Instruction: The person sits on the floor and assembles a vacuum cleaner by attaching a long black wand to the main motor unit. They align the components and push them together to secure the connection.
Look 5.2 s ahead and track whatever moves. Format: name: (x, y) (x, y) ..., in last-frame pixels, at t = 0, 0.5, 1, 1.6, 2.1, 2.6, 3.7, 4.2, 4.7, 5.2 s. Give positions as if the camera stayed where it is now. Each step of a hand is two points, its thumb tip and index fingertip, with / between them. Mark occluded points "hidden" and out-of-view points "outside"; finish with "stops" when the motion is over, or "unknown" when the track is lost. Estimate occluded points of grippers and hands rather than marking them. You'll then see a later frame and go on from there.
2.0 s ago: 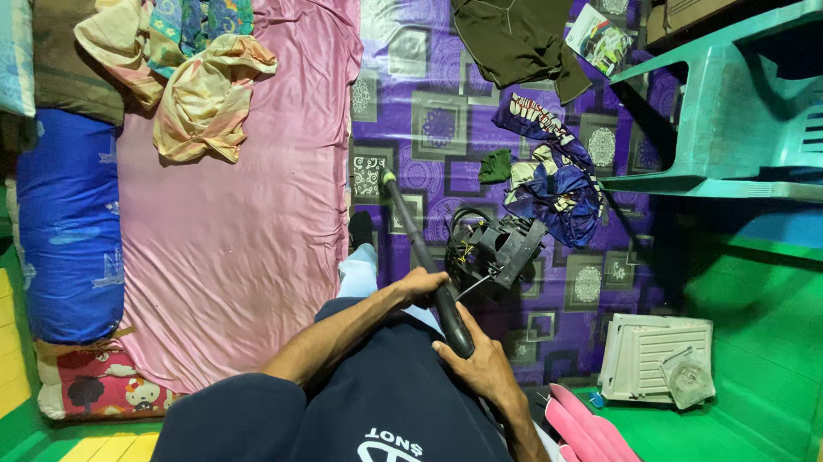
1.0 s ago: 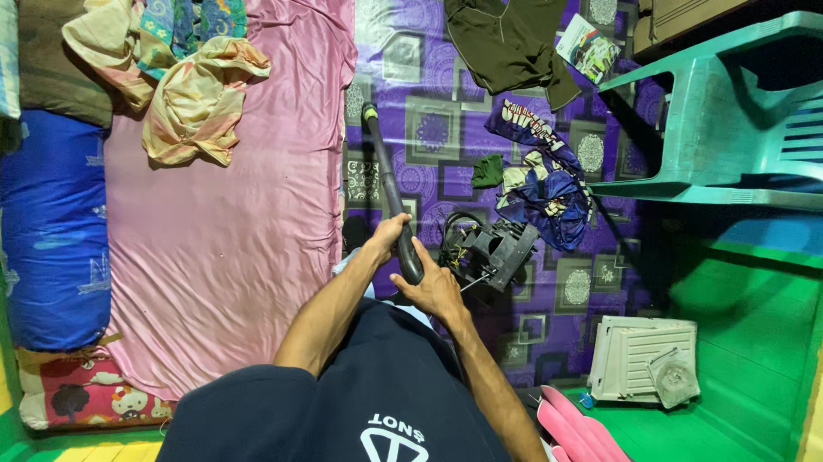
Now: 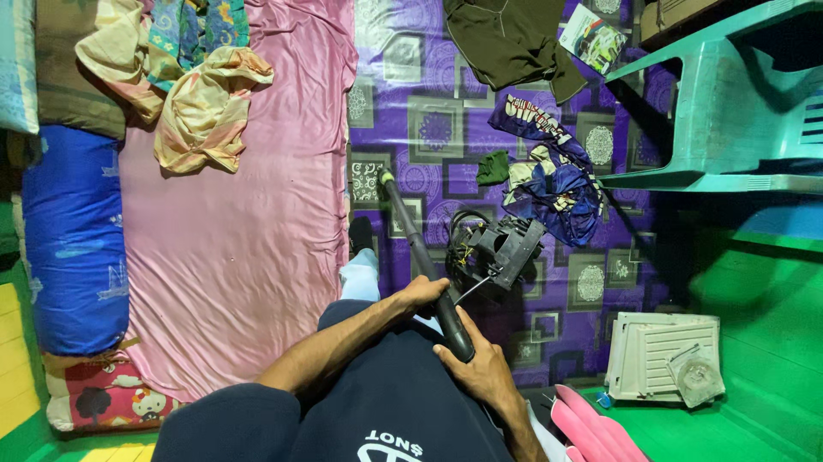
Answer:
long black vacuum wand with hose: (419, 249) (398, 173) (386, 169) (402, 217) (421, 268) (429, 312) (489, 324) (523, 277) (510, 245) (491, 214)
left hand: (448, 280)/(442, 301) (420, 204)/(415, 219) (403, 197)/(401, 210) (419, 244)/(416, 258) (435, 291)/(433, 306) (442, 331)/(439, 345) (505, 355)/(503, 359) (548, 312)/(541, 310) (532, 295)/(519, 288) (517, 293)/(504, 288)
right hand: (438, 351)/(460, 307) (402, 263)/(429, 222) (387, 258)/(411, 217) (409, 313)/(431, 270) (431, 373)/(453, 328) (443, 429)/(463, 377) (523, 431)/(537, 389) (567, 364)/(574, 331) (555, 323)/(559, 298) (531, 289)/(538, 274)

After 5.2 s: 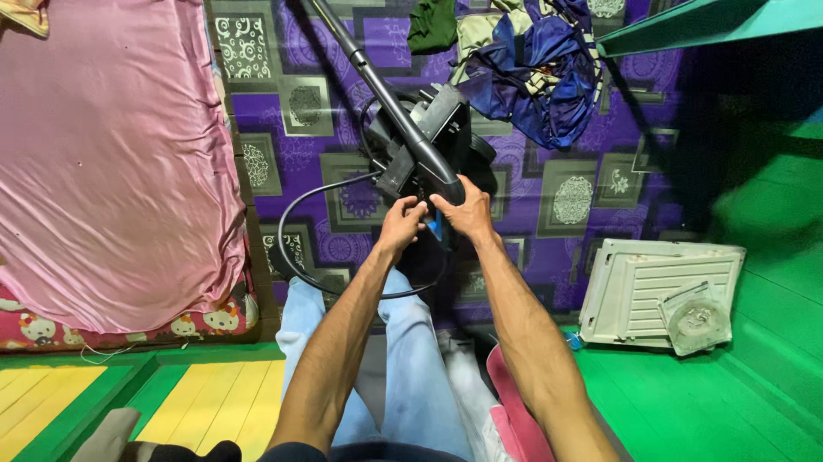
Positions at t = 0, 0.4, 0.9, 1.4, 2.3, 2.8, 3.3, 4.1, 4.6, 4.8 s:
long black vacuum wand with hose: (369, 74) (370, 57) (380, 40) (387, 25) (327, 77) (319, 109) (354, 146) (396, 189) (396, 196) (393, 197)
black vacuum motor unit: (422, 141) (422, 141) (422, 141) (422, 141) (422, 141) (423, 148) (433, 167) (513, 233) (499, 246) (498, 244)
left hand: (423, 204)/(416, 199) (422, 203)/(414, 199) (414, 201)/(409, 198) (406, 207)/(403, 203) (383, 145)/(390, 166) (359, 217)/(362, 224) (393, 258)/(389, 264) (430, 296)/(429, 300) (430, 298)/(427, 304) (426, 293)/(424, 295)
right hand: (433, 196)/(451, 176) (436, 187)/(454, 171) (446, 193)/(470, 186) (454, 189)/(455, 194) (374, 286)/(392, 253) (418, 159)/(438, 157) (427, 179)/(444, 181) (509, 250)/(525, 245) (501, 259)/(516, 249) (494, 261)/(523, 244)

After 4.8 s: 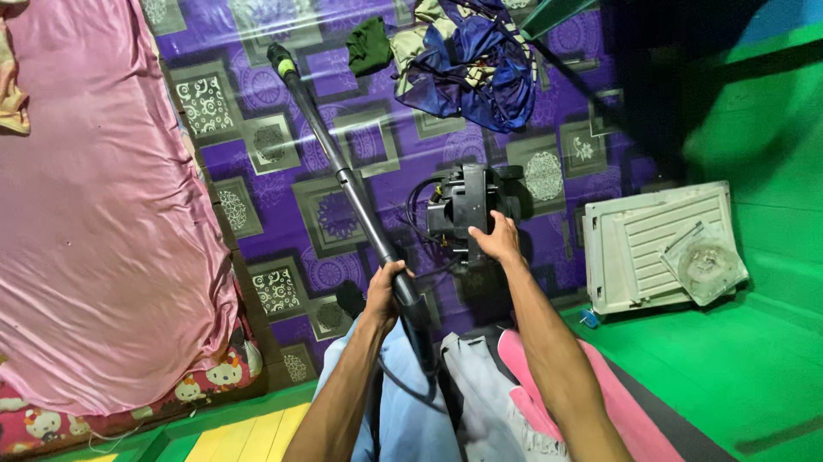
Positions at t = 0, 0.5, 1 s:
long black vacuum wand with hose: (348, 182) (384, 182) (423, 181)
left hand: (400, 264)/(400, 267) (451, 240)/(459, 245) (459, 252)/(458, 253)
right hand: (469, 229)/(492, 208) (478, 307)/(476, 271) (528, 282)/(532, 251)

